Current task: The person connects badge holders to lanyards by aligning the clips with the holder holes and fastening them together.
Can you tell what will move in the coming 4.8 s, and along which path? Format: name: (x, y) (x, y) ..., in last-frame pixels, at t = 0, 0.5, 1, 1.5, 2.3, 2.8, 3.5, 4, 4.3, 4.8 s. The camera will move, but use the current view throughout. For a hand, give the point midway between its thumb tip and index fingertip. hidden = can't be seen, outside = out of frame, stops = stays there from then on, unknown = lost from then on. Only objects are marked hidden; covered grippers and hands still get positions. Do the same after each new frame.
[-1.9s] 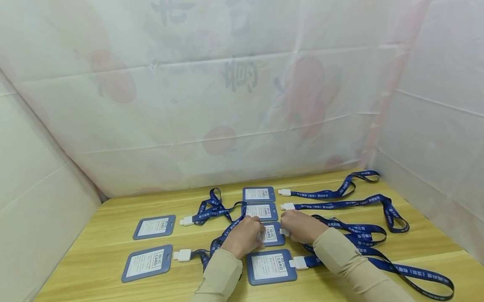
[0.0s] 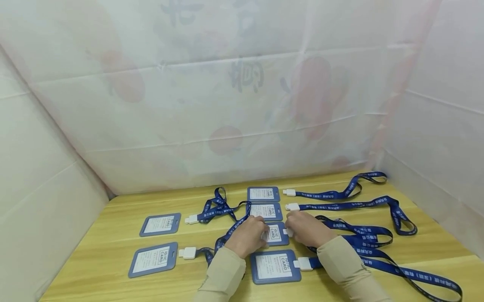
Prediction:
blue lanyard with white clip: (350, 231) (351, 230) (351, 230) (350, 230) (355, 231) (366, 231) stops
left hand: (272, 243) (272, 243) (272, 243) (272, 243) (273, 226) (270, 219) (254, 219) (262, 214) (266, 213) (268, 214)
right hand: (296, 235) (295, 236) (296, 237) (296, 236) (295, 231) (295, 224) (298, 213) stops

